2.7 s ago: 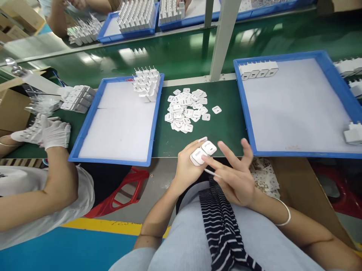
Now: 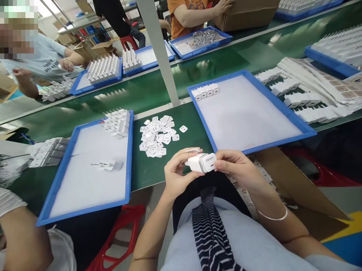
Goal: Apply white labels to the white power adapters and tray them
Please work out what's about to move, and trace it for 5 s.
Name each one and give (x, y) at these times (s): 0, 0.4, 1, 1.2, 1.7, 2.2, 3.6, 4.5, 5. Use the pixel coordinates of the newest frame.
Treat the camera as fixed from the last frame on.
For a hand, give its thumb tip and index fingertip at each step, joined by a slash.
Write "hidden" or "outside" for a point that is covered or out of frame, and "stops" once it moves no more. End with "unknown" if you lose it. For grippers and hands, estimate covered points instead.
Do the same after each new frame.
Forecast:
pair of white power adapters: (201, 163) (196, 166) (196, 168) (196, 168) (194, 169) (194, 169) (193, 177) hidden hidden
small stack of white labels: (209, 162) (204, 166) (203, 168) (203, 168) (201, 169) (201, 169) (203, 175) hidden hidden
left hand: (207, 175)/(199, 156) (203, 176)/(196, 159) (203, 178)/(196, 160) (203, 179)/(196, 162) (202, 180)/(194, 162) (202, 181)/(194, 162) (204, 188)/(198, 167) unknown
right hand: (212, 162)/(218, 172) (206, 168)/(213, 175) (203, 171)/(215, 177) (202, 172)/(215, 178) (202, 171)/(214, 178) (203, 168)/(214, 178) (198, 166)/(211, 182) (244, 154)/(240, 164) (283, 124)/(291, 119)

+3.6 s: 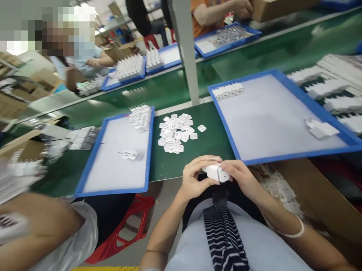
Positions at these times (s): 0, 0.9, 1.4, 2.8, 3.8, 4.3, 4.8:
pair of white power adapters: (217, 173) hidden hidden (140, 143) stops
pair of white power adapters: (322, 129) (322, 129) (324, 122) (218, 169) (219, 174) (218, 171) (217, 171)
right hand: (221, 164)/(230, 182) (270, 158)/(264, 168) (322, 130)/(333, 126) (232, 170)/(237, 181) (226, 171)/(237, 182) (224, 168)/(240, 179) (220, 169)/(236, 179)

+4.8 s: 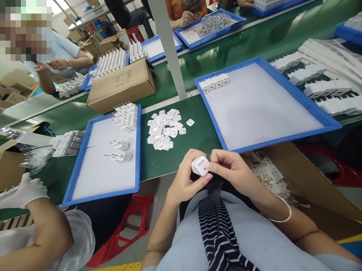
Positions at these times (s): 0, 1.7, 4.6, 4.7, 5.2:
row of white power adapters: hidden (360, 106) (234, 131) stops
row of white power adapters: hidden (341, 96) (333, 105) (339, 104) (247, 127)
row of white power adapters: hidden hidden (322, 98) (322, 98) (335, 70)
right hand: (204, 163)/(220, 171) (343, 105)/outside (331, 106)/(341, 97) (340, 107)/(346, 102) (242, 131)/(247, 125)

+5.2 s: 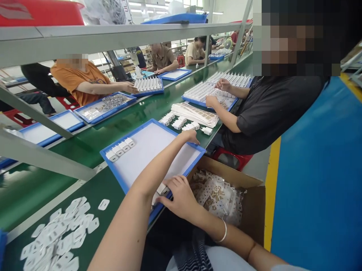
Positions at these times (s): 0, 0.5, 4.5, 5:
row of white power adapters: (163, 188) (167, 202) stops
row of white power adapters: (191, 127) hidden (183, 169) (183, 169)
row of white power adapters: (207, 130) (208, 132) (191, 158) (191, 158)
row of white power adapters: (167, 119) (167, 119) (146, 118) (133, 196)
left hand: (200, 142)/(196, 138) (178, 184)/(172, 181) outside unknown
right hand: (159, 198)/(160, 188) (208, 134)/(208, 130) (146, 127)/(152, 113) (135, 198)/(147, 173)

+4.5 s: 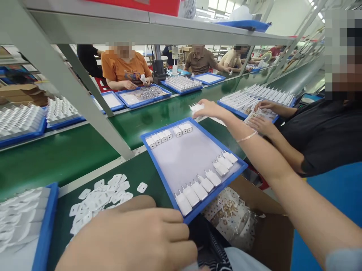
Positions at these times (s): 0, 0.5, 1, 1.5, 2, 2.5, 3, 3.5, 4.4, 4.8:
row of white power adapters: (197, 110) (178, 178) (208, 170) stops
blue plastic tray with white liner: (191, 162) (191, 162) (191, 162) (206, 163) (216, 161) stops
small stack of white labels: hidden hidden hidden hidden hidden (119, 192) (124, 189) (127, 202) (142, 185) (147, 190)
right hand: (193, 119)/(199, 106) (173, 185)/(183, 164) (166, 243)/(158, 238) (220, 203)/(216, 201) (160, 214)/(155, 206) (113, 200)/(112, 191) (116, 194)/(117, 188) (122, 200)/(122, 197) (137, 184)/(137, 184) (139, 188)/(141, 191)

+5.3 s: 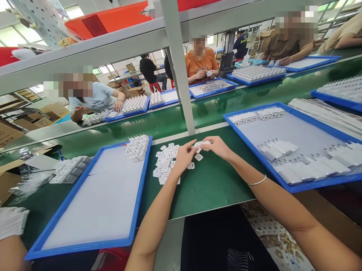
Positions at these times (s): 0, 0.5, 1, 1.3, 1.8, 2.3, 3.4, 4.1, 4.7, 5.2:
left hand: (200, 148)/(198, 140) (201, 148)/(197, 139) (199, 146)/(201, 147) (201, 146)/(198, 145) (196, 143)/(196, 141) (204, 147)/(202, 147) (198, 145)/(199, 140) stops
right hand: (199, 147)/(201, 147) (200, 142)/(201, 142) (200, 145)/(196, 148) (200, 146)/(194, 146) (203, 135)/(203, 140) (204, 136)/(206, 140) (203, 136)/(203, 136) (203, 143)/(200, 137) (206, 139)/(207, 137) (200, 142)/(204, 141)

